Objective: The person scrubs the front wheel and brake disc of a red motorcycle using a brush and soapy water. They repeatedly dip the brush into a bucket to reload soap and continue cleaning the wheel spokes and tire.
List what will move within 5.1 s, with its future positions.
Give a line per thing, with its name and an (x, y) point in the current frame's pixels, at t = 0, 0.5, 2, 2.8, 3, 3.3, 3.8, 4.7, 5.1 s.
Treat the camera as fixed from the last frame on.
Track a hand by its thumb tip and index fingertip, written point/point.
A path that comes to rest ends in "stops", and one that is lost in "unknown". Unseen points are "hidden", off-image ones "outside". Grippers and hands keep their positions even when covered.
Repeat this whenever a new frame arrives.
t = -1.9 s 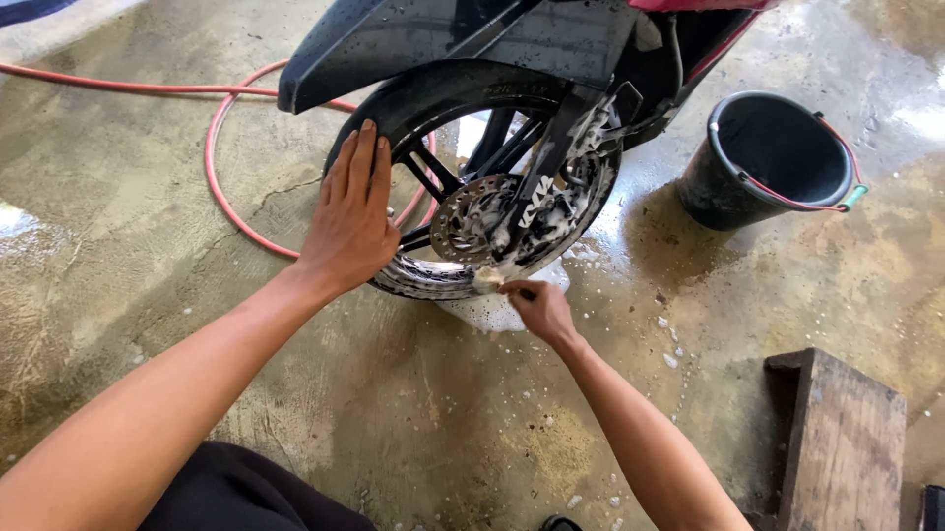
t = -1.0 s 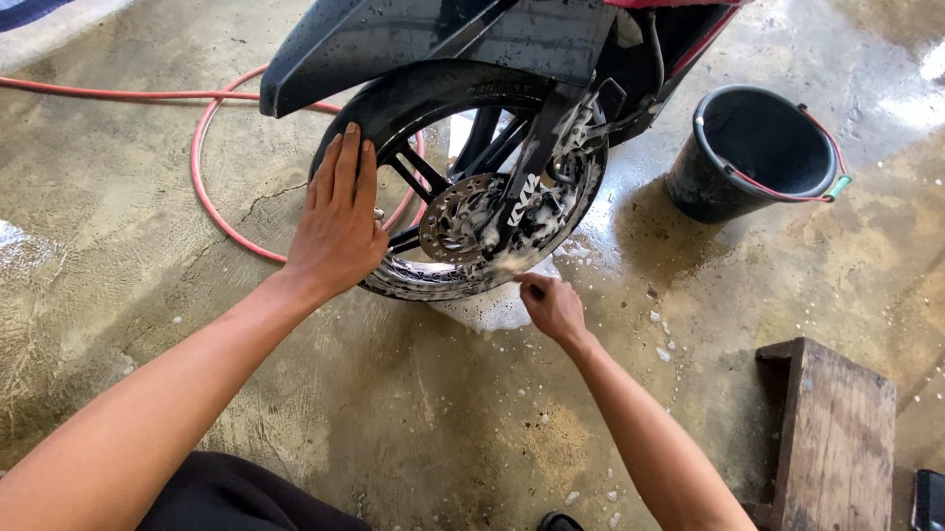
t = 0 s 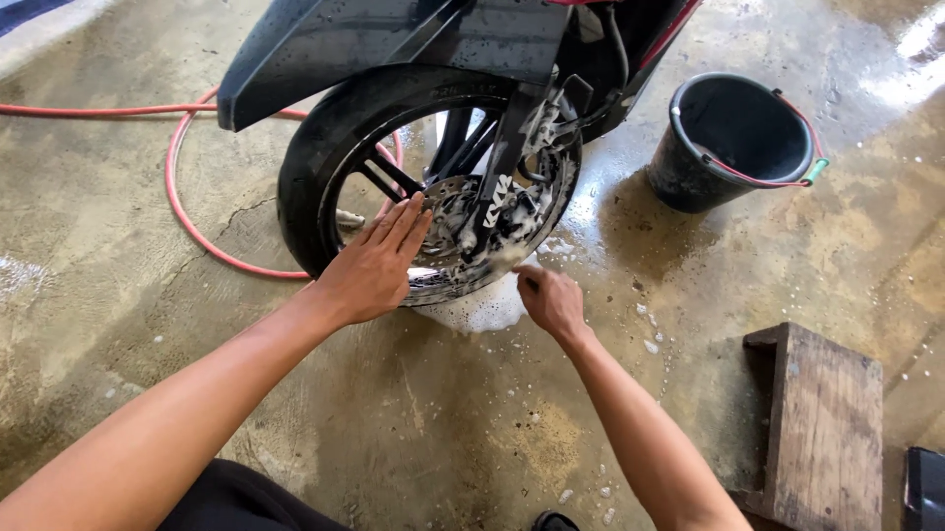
small dark-handled brush: (520, 270) (548, 234) (562, 212) (565, 212) (562, 213) (566, 219) (558, 238) (528, 274) (517, 275)
right hand: (521, 284)/(512, 276) (545, 246)/(533, 237) (558, 224)/(550, 216) (558, 222)/(551, 219) (559, 227)/(551, 221) (561, 229)/(553, 222) (552, 253)/(545, 246) (530, 288)/(520, 277) (514, 286)/(506, 277)

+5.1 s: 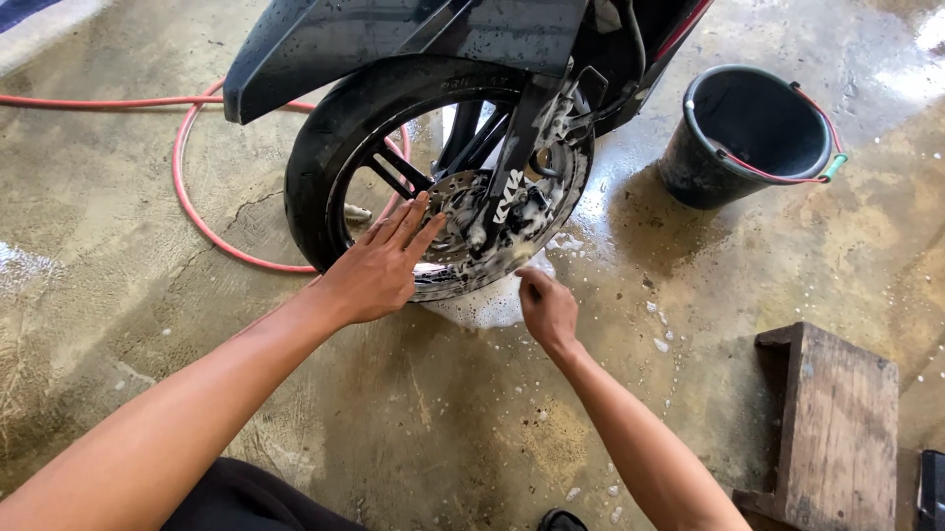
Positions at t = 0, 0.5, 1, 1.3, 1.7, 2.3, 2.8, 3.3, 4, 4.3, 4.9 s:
small dark-handled brush: (523, 271) (495, 281) (481, 286) (492, 276) (482, 286) (472, 286) (472, 286) (470, 280) (449, 285) (447, 289) (422, 296)
left hand: (405, 271)/(442, 214) (403, 266)/(441, 211) (374, 220)/(399, 163) (349, 215)/(345, 142) (342, 223)/(312, 143) (336, 212)/(306, 140) (341, 201)/(310, 175) (349, 197)/(310, 174) (348, 174)/(294, 110) (339, 223)/(306, 210) (394, 142)/(340, 110)
right hand: (520, 283)/(512, 274) (494, 296)/(485, 289) (485, 298)/(476, 292) (495, 290)/(484, 282) (490, 297)/(481, 289) (477, 298)/(468, 292) (480, 297)/(470, 291) (476, 294)/(469, 286) (462, 298)/(452, 290) (456, 301)/(448, 293) (437, 308)/(424, 298)

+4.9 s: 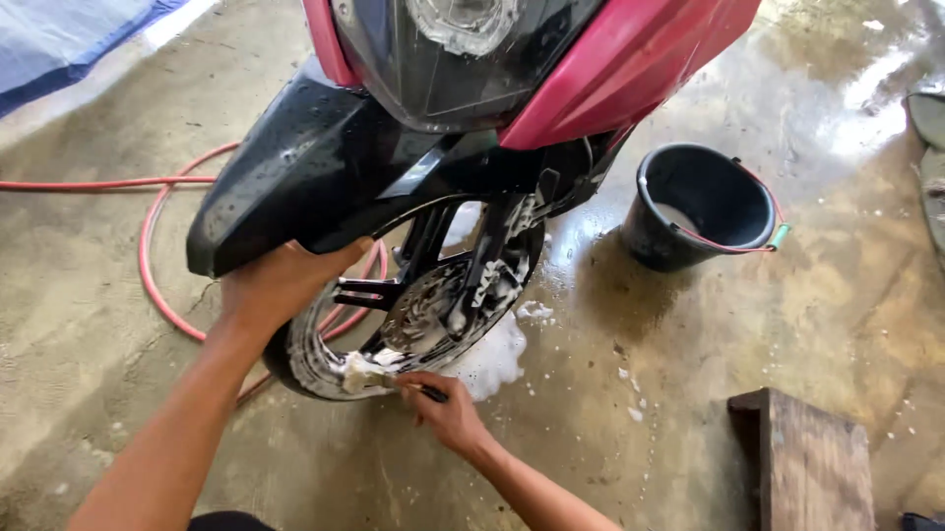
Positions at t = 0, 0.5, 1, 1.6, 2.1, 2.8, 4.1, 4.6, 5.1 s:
small dark-handled brush: (391, 382) (441, 364) (433, 370) (430, 366) (532, 340) (739, 248) (717, 342) (673, 340) (710, 292)
black bucket with red handle: (700, 207) (700, 207) (700, 207) (700, 207) (700, 207) (700, 207) (700, 302) (706, 309) (706, 309)
left hand: (358, 247)/(307, 217) (336, 283)/(265, 228) (305, 277)/(266, 237) (375, 211)/(319, 207) (431, 276)/(400, 207) (637, 365)/(671, 321) (606, 412)/(638, 357) (586, 404)/(616, 345) (604, 397)/(637, 343)
right hand: (407, 394)/(394, 383) (447, 377)/(440, 367) (440, 382)/(434, 370) (438, 375)/(429, 362) (539, 346)/(535, 338) (743, 254)/(748, 250) (731, 340)/(725, 338) (676, 350)/(676, 355) (714, 290)/(718, 288)

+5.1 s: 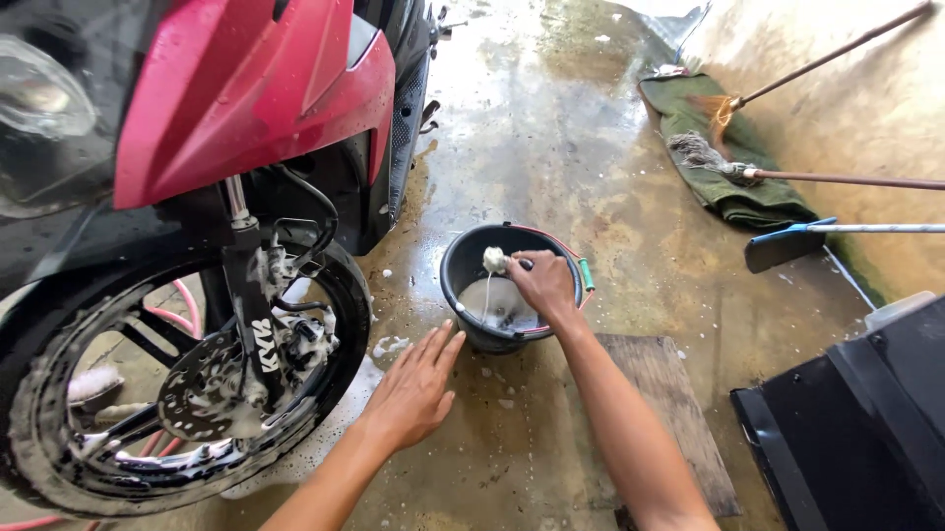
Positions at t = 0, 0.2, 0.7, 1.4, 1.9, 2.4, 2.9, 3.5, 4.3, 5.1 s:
small dark-handled brush: (508, 263) (521, 250) (511, 305) (417, 272) (285, 409) (361, 362) (364, 360) (363, 364) (370, 356) (366, 349)
left hand: (444, 392)/(454, 332) (459, 385)/(470, 319) (452, 421)/(463, 346) (209, 454)/(207, 366) (180, 489)/(172, 410) (159, 483)/(132, 394) (131, 464)/(60, 392) (134, 458)/(38, 391) (134, 458)/(34, 394) (133, 458)/(44, 392)
right hand: (507, 260)/(516, 257) (524, 252)/(522, 246) (507, 313)/(512, 312) (432, 272)/(420, 261) (302, 413)/(289, 409) (362, 373)/(353, 363) (364, 370)/(358, 357) (363, 380)/(356, 367) (370, 368)/(362, 364) (372, 370)/(359, 363)

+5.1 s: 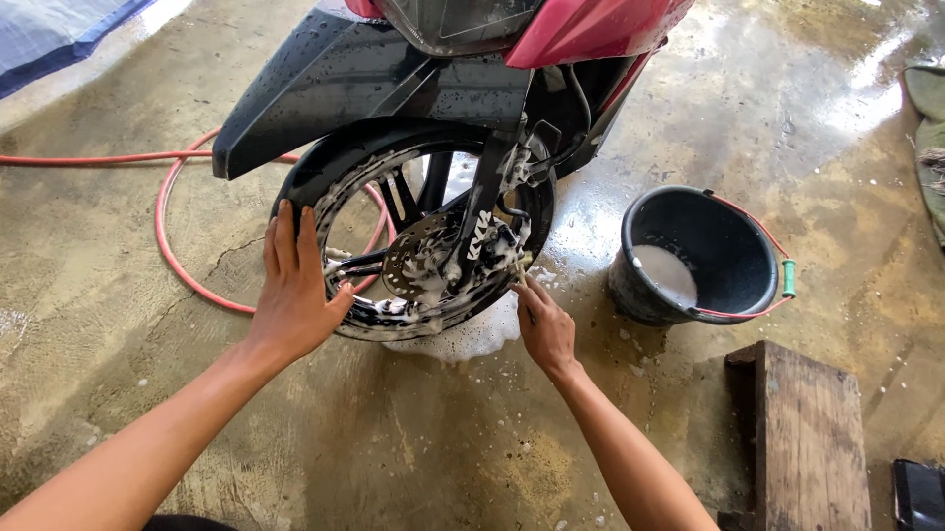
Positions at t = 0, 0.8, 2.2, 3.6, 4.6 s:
small dark-handled brush: (521, 279) (516, 288) (516, 290) (509, 294) (483, 306)
right hand: (520, 300)/(511, 289) (514, 304)/(505, 296) (517, 303)/(516, 302) (507, 304)/(495, 298) (483, 313)/(471, 312)

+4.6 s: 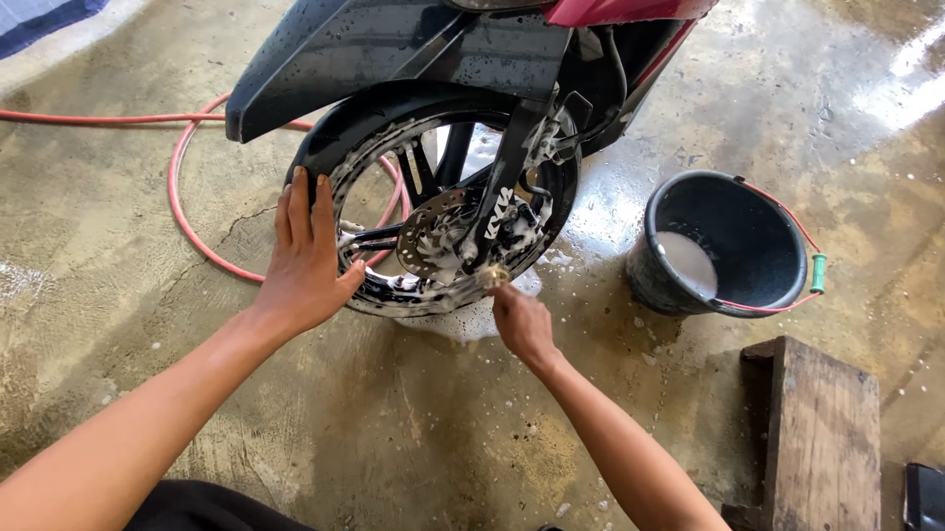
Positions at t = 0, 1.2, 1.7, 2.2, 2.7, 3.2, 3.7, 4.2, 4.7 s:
small dark-handled brush: (498, 288) (501, 293) (518, 285) (534, 274) stops
right hand: (497, 295)/(484, 293) (504, 305)/(493, 300) (519, 296)/(509, 290) (533, 282)/(525, 274) stops

